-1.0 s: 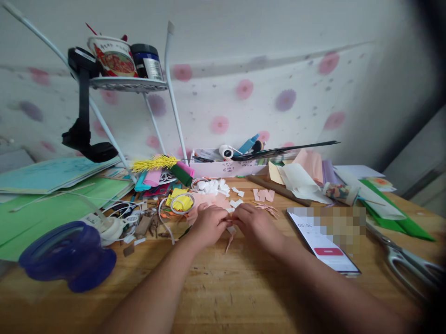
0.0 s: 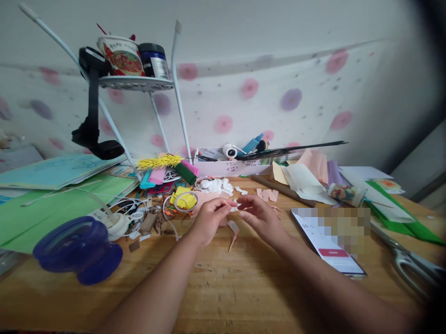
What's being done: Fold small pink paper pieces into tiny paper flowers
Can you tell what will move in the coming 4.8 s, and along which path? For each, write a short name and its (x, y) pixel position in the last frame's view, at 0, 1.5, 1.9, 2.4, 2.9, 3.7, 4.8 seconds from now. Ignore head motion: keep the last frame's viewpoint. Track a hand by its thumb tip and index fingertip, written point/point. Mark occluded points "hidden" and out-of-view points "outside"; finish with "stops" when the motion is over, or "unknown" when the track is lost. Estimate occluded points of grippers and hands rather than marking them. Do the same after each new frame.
twisted pink paper piece: (233, 208) (236, 213) (238, 220) (235, 208) (237, 209) stops
left hand: (232, 207)/(237, 207) (232, 214)/(232, 220) (240, 221)/(237, 226) (233, 207)/(231, 208) (237, 209)/(238, 209) (238, 211)/(241, 210) (241, 216)/(239, 221)
right hand: (240, 213)/(239, 202) (241, 211)/(242, 217) (241, 212)/(245, 221) (241, 211)/(241, 203) (245, 210)/(243, 212) (244, 209)/(245, 215) (243, 209)/(245, 215)

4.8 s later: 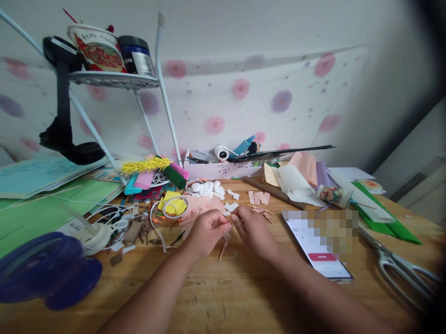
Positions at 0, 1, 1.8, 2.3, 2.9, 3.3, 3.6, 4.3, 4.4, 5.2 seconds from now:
twisted pink paper piece: (229, 218) (224, 214) (242, 208) (282, 268) (282, 268) hidden hidden hidden hidden hidden
twisted pink paper piece: (223, 250) (223, 250) (223, 250) (224, 247) (227, 233) (224, 225) stops
left hand: (231, 225)/(229, 230) (224, 215)/(227, 215) (222, 216)/(222, 211) (205, 210)/(208, 210) (225, 228)/(223, 241) (226, 228)/(225, 235) (225, 228)/(223, 232) (225, 225)/(223, 231) (226, 226)/(224, 230) (227, 227)/(222, 227)
right hand: (233, 217)/(236, 223) (233, 216)/(234, 219) (249, 210)/(250, 213) (234, 240)/(227, 239) (234, 235)/(229, 237) (229, 228)/(224, 229) (231, 226)/(230, 230) stops

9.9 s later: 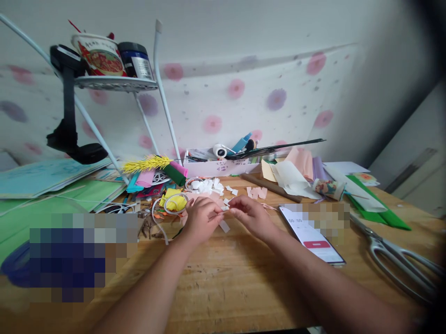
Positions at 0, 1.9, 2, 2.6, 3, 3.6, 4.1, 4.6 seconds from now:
twisted pink paper piece: (225, 211) (254, 223) (254, 223) hidden hidden hidden hidden hidden
pink paper square: hidden (212, 222) (212, 222) (212, 222) (212, 222) hidden hidden (192, 224)
small white paper piece: (224, 226) (224, 226) (224, 226) (207, 212) (210, 203) hidden hidden (224, 203)
left hand: (222, 215)/(221, 215) (219, 214)/(219, 216) (217, 212)/(217, 213) (213, 209)/(216, 207) (216, 207)/(219, 205) (222, 212)/(227, 214) (220, 207)/(223, 211) (200, 201)/(203, 200)
right hand: (232, 210)/(231, 209) outside outside/(232, 331) (253, 222)/(249, 221) (221, 208)/(216, 206) (224, 212)/(218, 211) (222, 212)/(214, 204) (230, 200)/(233, 207)

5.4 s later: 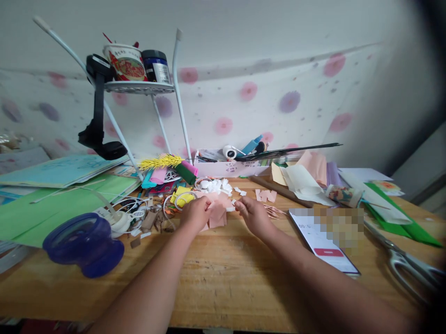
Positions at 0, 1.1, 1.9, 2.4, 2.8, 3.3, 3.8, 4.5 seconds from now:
pink paper square: (215, 214) (226, 218) (227, 218) (229, 220) stops
left hand: (210, 210)/(210, 208) (226, 208)/(226, 214) (230, 209)/(231, 211) (229, 210)/(228, 217) stops
right hand: (236, 204)/(239, 212) (233, 209)/(230, 204) (232, 209)/(231, 205) (231, 210)/(232, 211) (232, 209)/(234, 210) (233, 210)/(230, 210) (232, 210)/(229, 210) (232, 214)/(229, 213)

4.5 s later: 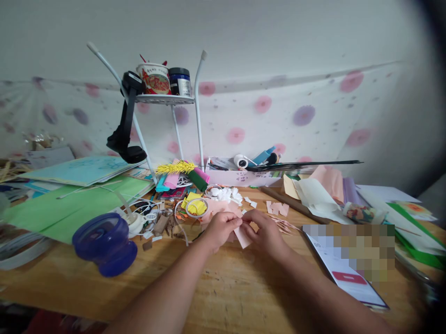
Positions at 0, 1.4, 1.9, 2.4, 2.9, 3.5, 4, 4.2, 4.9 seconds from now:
pink paper square: (242, 233) (242, 227) (241, 222) (241, 221) (241, 220) (241, 220) (242, 220) (241, 219) (242, 222)

